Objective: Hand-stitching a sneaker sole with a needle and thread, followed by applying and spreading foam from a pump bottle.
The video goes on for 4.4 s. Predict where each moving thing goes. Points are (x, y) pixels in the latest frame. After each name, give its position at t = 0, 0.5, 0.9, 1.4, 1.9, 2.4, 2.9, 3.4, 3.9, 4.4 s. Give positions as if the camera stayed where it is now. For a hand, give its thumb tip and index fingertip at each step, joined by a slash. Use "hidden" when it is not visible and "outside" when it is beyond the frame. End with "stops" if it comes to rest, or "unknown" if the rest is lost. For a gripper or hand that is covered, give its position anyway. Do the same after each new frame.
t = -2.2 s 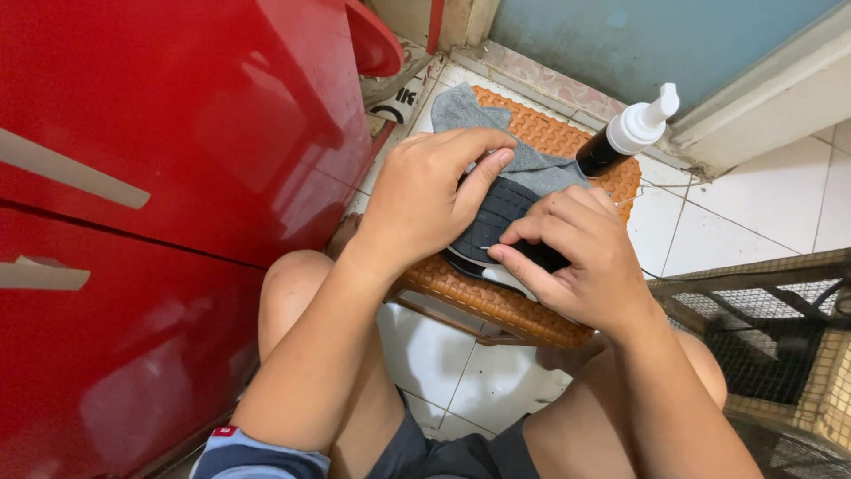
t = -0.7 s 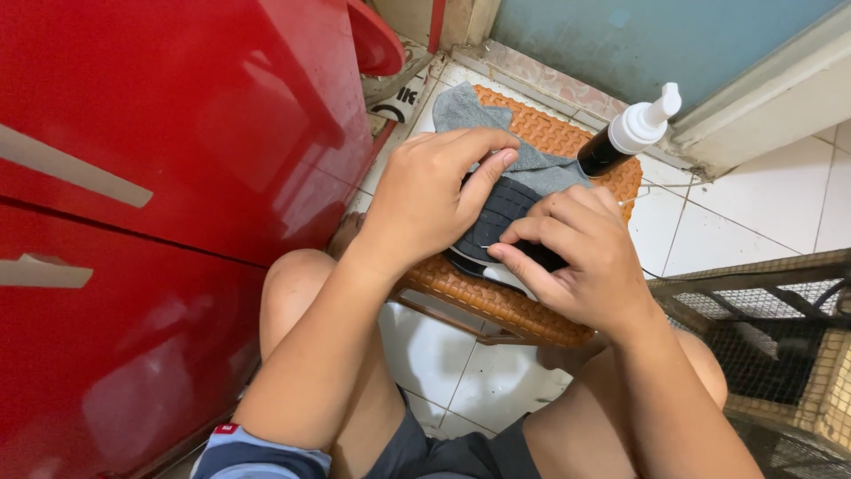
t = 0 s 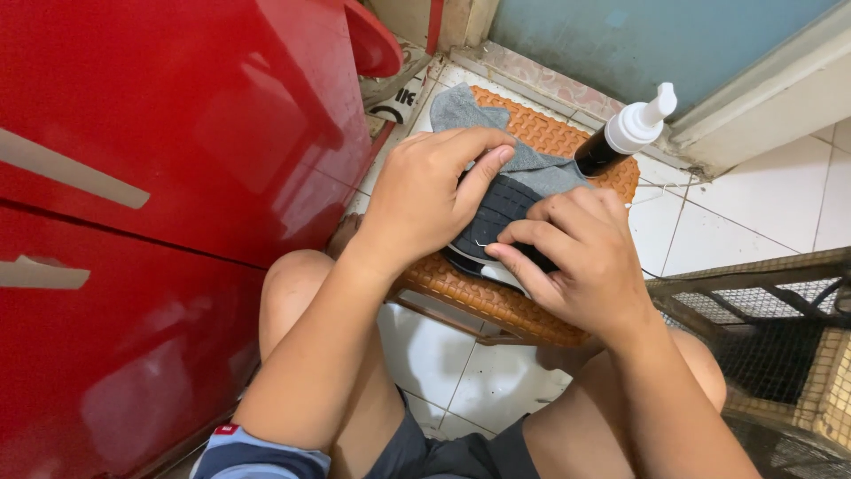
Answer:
thin metal hooked needle tool: (487, 245) (485, 248) (486, 245) (525, 212) (572, 205) (567, 185) (549, 191) (544, 190) (537, 190) (547, 189)
black and white sneaker: (509, 230) (508, 232) (509, 230) (516, 241) stops
left hand: (504, 153)/(506, 147) (503, 153)/(505, 149) (504, 154)/(506, 150) (521, 169)/(529, 163) (533, 193)/(534, 193) (485, 146)/(465, 158) (424, 104)/(427, 123) (487, 157)/(470, 164) (501, 175)/(492, 182) (473, 162)/(492, 156)
right hand: (492, 245)/(507, 240) (490, 246)/(506, 241) (490, 245)/(505, 240) (529, 212)/(539, 214) (554, 203)/(559, 197) (568, 187)/(566, 182) (557, 192)/(554, 191) (552, 191)/(547, 189) stops

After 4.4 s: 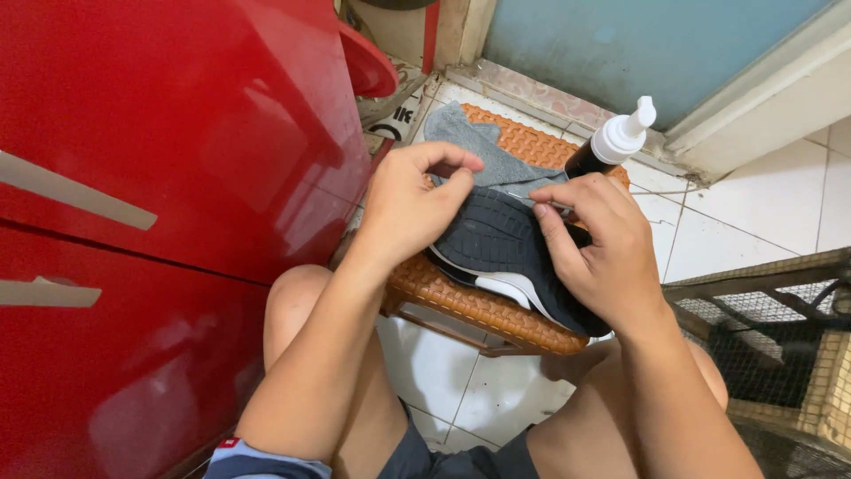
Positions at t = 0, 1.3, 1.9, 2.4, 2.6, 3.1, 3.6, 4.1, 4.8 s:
thin metal hooked needle tool: (535, 200) (521, 205) (523, 204) (511, 214) (517, 207) (529, 201) stops
left hand: (463, 176)/(482, 170) (408, 101)/(414, 133) (440, 133)/(454, 162) (453, 144)/(469, 143) (473, 161)/(483, 156) (516, 206)/(506, 203) (502, 196)/(490, 200) (498, 194)/(488, 204) (506, 198)/(489, 203)
right hand: (541, 203)/(535, 199) (530, 210)/(527, 204) (539, 209)/(530, 203) (532, 219)/(518, 214) (540, 214)/(526, 207) (550, 207)/(537, 198) stops

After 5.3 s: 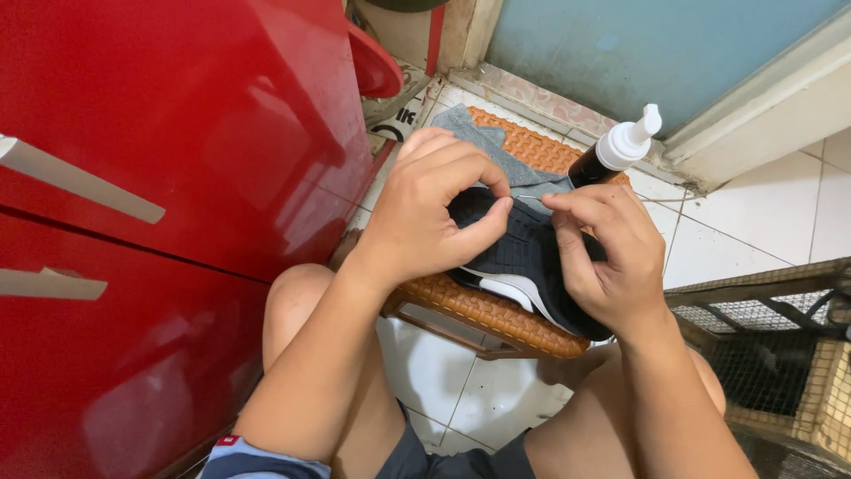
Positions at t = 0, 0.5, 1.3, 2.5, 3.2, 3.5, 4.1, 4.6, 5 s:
thin metal hooked needle tool: (537, 198) (538, 197) (534, 200) (527, 206) (528, 207) (522, 214) (521, 226) (514, 231) (502, 231)
left hand: (505, 193)/(494, 204) (507, 188)/(470, 206) (475, 168)/(493, 182) (472, 171)/(492, 178) (490, 273)/(503, 168) (479, 287)/(511, 180) (488, 277)/(518, 183) (500, 276)/(521, 183) (501, 277)/(521, 184)
right hand: (562, 210)/(550, 200) (566, 209)/(552, 200) (561, 210)/(545, 202) (551, 216)/(537, 209) (554, 216)/(537, 210) (547, 218)/(533, 216) (544, 226)/(529, 222) (542, 233)/(519, 230) (530, 236)/(509, 228)

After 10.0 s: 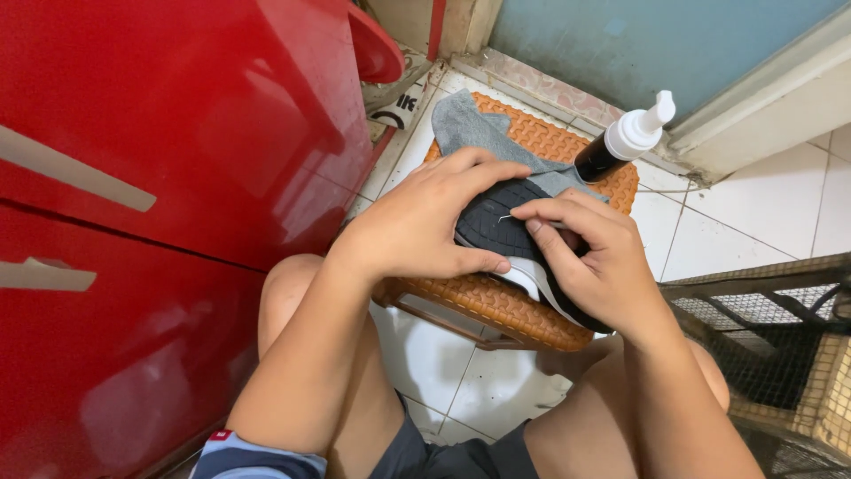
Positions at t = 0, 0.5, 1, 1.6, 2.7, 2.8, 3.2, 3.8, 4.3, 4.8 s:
thin metal hooked needle tool: (512, 217) (534, 198) (545, 195) (526, 222) (506, 229) (506, 229) (506, 229) (515, 221) (542, 211) (507, 232)
left hand: (510, 274)/(529, 171) (521, 206)/(515, 204) (507, 164)/(498, 172) (498, 166)/(516, 146) (487, 173)/(504, 168) (487, 173)/(505, 168) (487, 172)/(505, 167) (493, 174)/(507, 169) (511, 193)/(512, 193) (485, 165)/(508, 147)
right hand: (531, 221)/(516, 218) (553, 206)/(539, 198) (563, 202)/(549, 193) (529, 224)/(531, 217) (513, 227)/(518, 229) (514, 226)/(519, 229) (511, 228)/(518, 230) (519, 218)/(526, 219) (544, 208)/(548, 211) (513, 231)/(516, 232)

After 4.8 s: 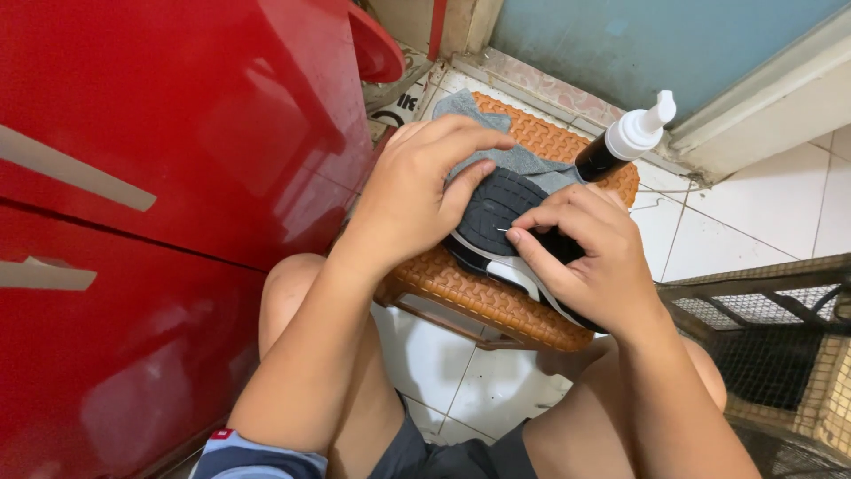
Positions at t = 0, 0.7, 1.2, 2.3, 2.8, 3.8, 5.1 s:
thin metal hooked needle tool: (508, 230) (506, 228) (504, 228) (613, 161) (609, 163) (619, 219) (619, 219)
black and white sneaker: (517, 237) (516, 236) (515, 235) (546, 244) (557, 242) (543, 239) (553, 253)
black foam bottle with white pump: (625, 140) (625, 140) (625, 140) (625, 140) (625, 140) (703, 142) (705, 226)
left hand: (487, 163)/(509, 146) (491, 170)/(505, 161) (491, 170)/(504, 159) (519, 168)/(494, 179) (515, 181)/(517, 166) (504, 213)/(495, 149) (481, 274)/(513, 194)
right hand: (514, 230)/(517, 231) (514, 228)/(517, 231) (513, 229)/(517, 233) (615, 179)/(599, 161) (608, 168)/(594, 152) (674, 146)/(715, 107) (768, 209)/(671, 216)

